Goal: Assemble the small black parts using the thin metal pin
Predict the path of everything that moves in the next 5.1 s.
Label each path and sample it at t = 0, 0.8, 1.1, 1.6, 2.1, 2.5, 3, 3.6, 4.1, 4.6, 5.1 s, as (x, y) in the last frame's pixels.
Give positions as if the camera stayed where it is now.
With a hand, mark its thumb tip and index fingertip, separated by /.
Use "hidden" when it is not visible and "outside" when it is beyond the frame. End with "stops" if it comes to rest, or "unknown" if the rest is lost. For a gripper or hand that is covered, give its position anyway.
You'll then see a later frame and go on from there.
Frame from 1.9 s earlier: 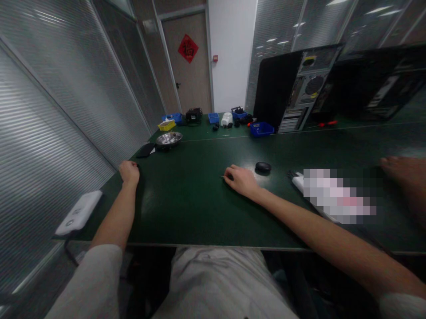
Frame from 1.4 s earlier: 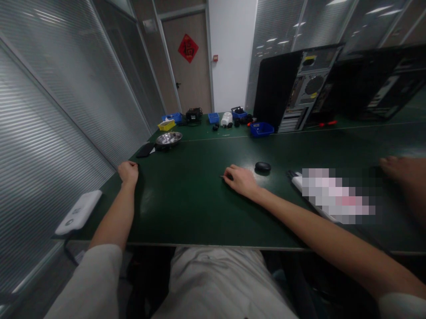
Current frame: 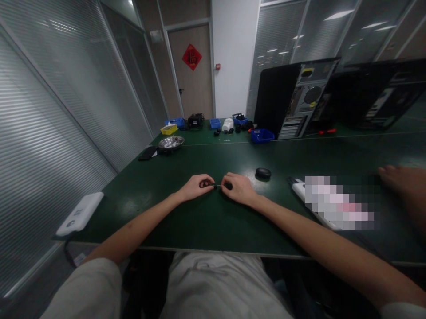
thin metal pin tool: (220, 186) (218, 186) (218, 185) (217, 186) (216, 187) (218, 183) (225, 181) stops
small black part: (213, 186) (214, 186) (213, 186) (213, 187) (212, 186) (213, 185) (214, 185) (213, 185) (180, 168) (140, 168) (139, 168)
left hand: (214, 188)/(215, 184) (213, 188)/(214, 186) (213, 187)/(214, 185) (214, 189)/(217, 188) (215, 190)/(218, 187) (215, 188)/(220, 184) (212, 189)/(220, 184) (211, 187)/(218, 186) (180, 170)/(183, 165) (141, 169)/(142, 167) (138, 169)/(139, 168)
right hand: (223, 187)/(224, 187) (222, 187)/(223, 187) (221, 186)/(222, 187) (220, 188)/(219, 188) (219, 187)/(219, 187) (220, 184)/(220, 184) (227, 181)/(228, 181) (226, 179)/(228, 176) (225, 180)/(229, 179) stops

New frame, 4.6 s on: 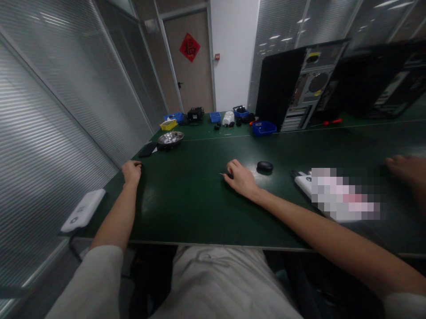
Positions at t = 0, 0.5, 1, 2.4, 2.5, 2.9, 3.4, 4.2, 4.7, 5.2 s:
thin metal pin tool: (223, 174) (223, 174) (223, 175) (217, 180) (217, 180) (215, 180) (216, 179) (223, 175) stops
small black part: (140, 165) (139, 165) (152, 160) (214, 180) (214, 180) (213, 181) (212, 180) (210, 180) (212, 178) (145, 165)
left hand: (141, 166)/(142, 164) (138, 166)/(139, 164) (152, 159)/(152, 160) (212, 182)/(215, 180) (212, 182)/(214, 180) (213, 183)/(216, 181) (214, 183)/(216, 181) (209, 182)/(214, 179) (209, 180)/(215, 177) (148, 165)/(148, 161)
right hand: (225, 175)/(230, 175) (225, 176)/(230, 175) (224, 176)/(226, 174) (221, 181)/(221, 180) (221, 181)/(222, 180) (217, 181)/(218, 181) (217, 180)/(218, 180) (225, 176)/(226, 176) stops

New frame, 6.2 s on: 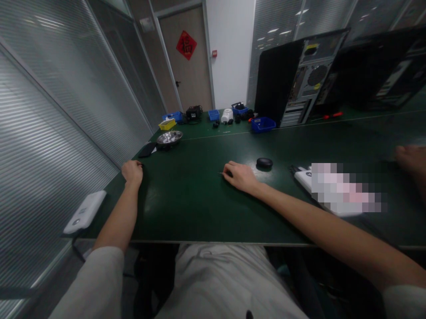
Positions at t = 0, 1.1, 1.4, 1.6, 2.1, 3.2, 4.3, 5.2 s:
thin metal pin tool: (222, 173) (223, 174) (222, 173) (220, 173) (219, 178) (218, 177) (213, 176) (213, 176)
small black part: (141, 165) (144, 165) (194, 165) (213, 179) (210, 177) stops
left hand: (140, 165)/(141, 165) (145, 165)/(144, 165) (193, 167)/(191, 166) (216, 183)/(215, 181) (212, 181)/(213, 175) stops
right hand: (224, 175)/(226, 174) (224, 175)/(225, 175) (224, 175)/(225, 174) (222, 174)/(223, 174) (221, 179)/(223, 179) (220, 178)/(222, 178) (215, 179)/(215, 177) (217, 178)/(214, 176)

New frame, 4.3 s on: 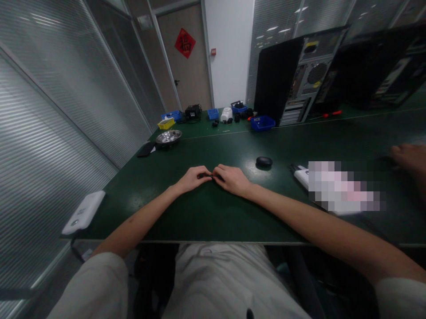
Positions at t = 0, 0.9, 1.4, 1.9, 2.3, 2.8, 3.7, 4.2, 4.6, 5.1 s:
thin metal pin tool: (213, 175) (213, 175) (213, 174) (215, 175) (219, 173) (217, 173) (223, 171) stops
small black part: (209, 175) (209, 176) (209, 175) (211, 176) (212, 176) (212, 177) (190, 161) (142, 163) stops
left hand: (212, 180)/(213, 177) (212, 179)/(212, 178) (212, 180)/(212, 178) (212, 180)/(213, 177) (212, 180)/(214, 177) (212, 180)/(214, 177) (188, 164)/(192, 160) (140, 164)/(140, 164) stops
right hand: (215, 178)/(215, 176) (216, 178)/(214, 175) (216, 178)/(214, 176) (218, 178)/(215, 176) (223, 175)/(219, 173) (223, 176)/(219, 174) (226, 173)/(223, 172) stops

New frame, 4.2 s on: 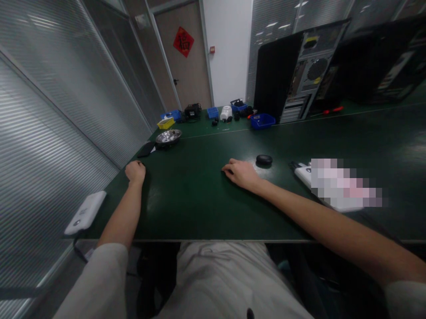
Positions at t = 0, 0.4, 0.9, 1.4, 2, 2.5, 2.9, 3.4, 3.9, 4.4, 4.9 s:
thin metal pin tool: (223, 169) (223, 170) (223, 169) (221, 170) (220, 167) (220, 168) (219, 169) (220, 178) (220, 178) (219, 178) (215, 179)
small black part: (142, 163) (141, 164) (141, 163) (142, 163) (144, 162) (155, 163) (215, 178) (214, 180) stops
right hand: (226, 172)/(223, 171) (226, 172)/(223, 171) (226, 172)/(223, 170) (225, 171)/(222, 170) (222, 170)/(220, 169) (222, 171)/(220, 169) (223, 172)/(223, 172) (223, 179)/(225, 177) (224, 180)/(226, 178) (222, 180)/(223, 178) (218, 182)/(216, 179)

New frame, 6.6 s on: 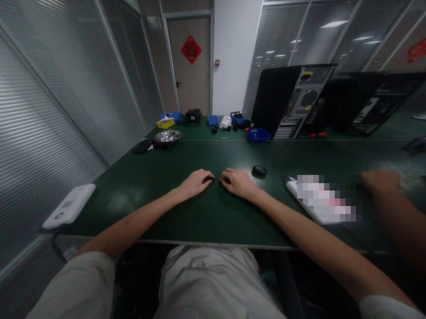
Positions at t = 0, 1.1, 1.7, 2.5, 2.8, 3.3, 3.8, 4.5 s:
small black part: (211, 179) (136, 159) (137, 160) (135, 160) (135, 160) (135, 160) (137, 161) (139, 161)
left hand: (212, 182)/(215, 179) (135, 161)/(136, 160) (136, 163)/(136, 161) unknown

